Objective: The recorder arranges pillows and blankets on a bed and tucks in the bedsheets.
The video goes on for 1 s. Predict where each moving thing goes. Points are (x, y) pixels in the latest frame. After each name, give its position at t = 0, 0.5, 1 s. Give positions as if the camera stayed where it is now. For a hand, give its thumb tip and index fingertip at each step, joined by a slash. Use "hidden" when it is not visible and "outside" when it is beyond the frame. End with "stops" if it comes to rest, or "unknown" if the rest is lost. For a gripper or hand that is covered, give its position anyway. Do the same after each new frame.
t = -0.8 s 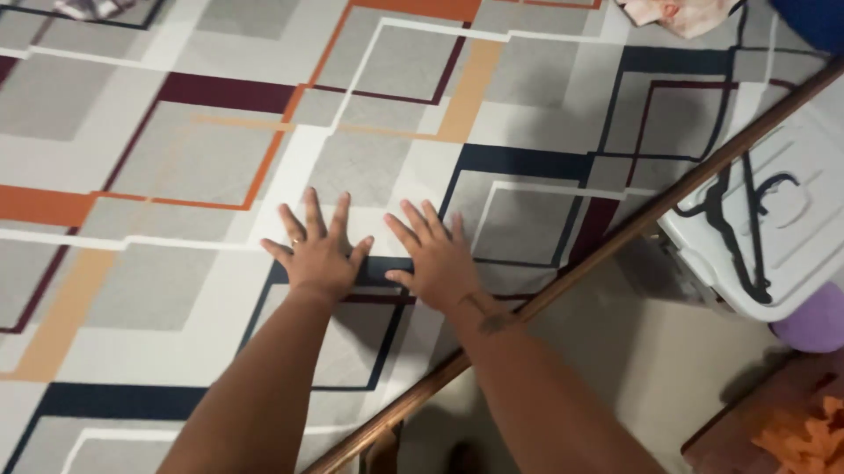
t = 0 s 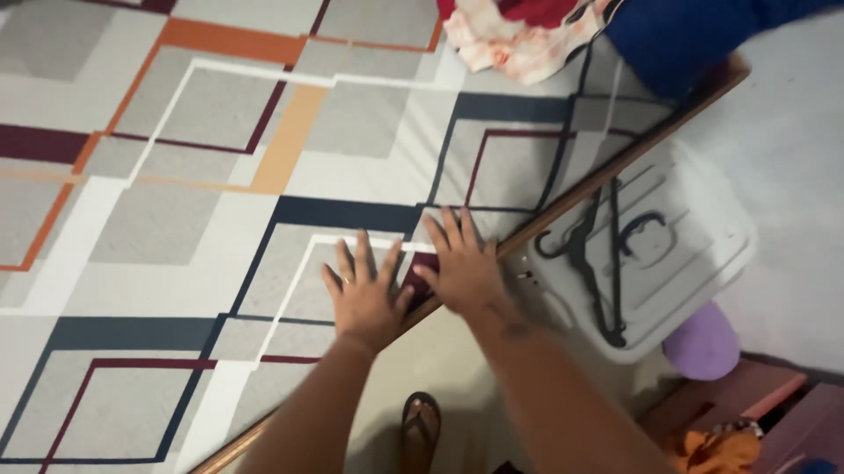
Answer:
left hand: (409, 288)/(393, 240) (358, 258)/(334, 201) outside
right hand: (414, 272)/(426, 216) (512, 199)/(509, 164) unknown

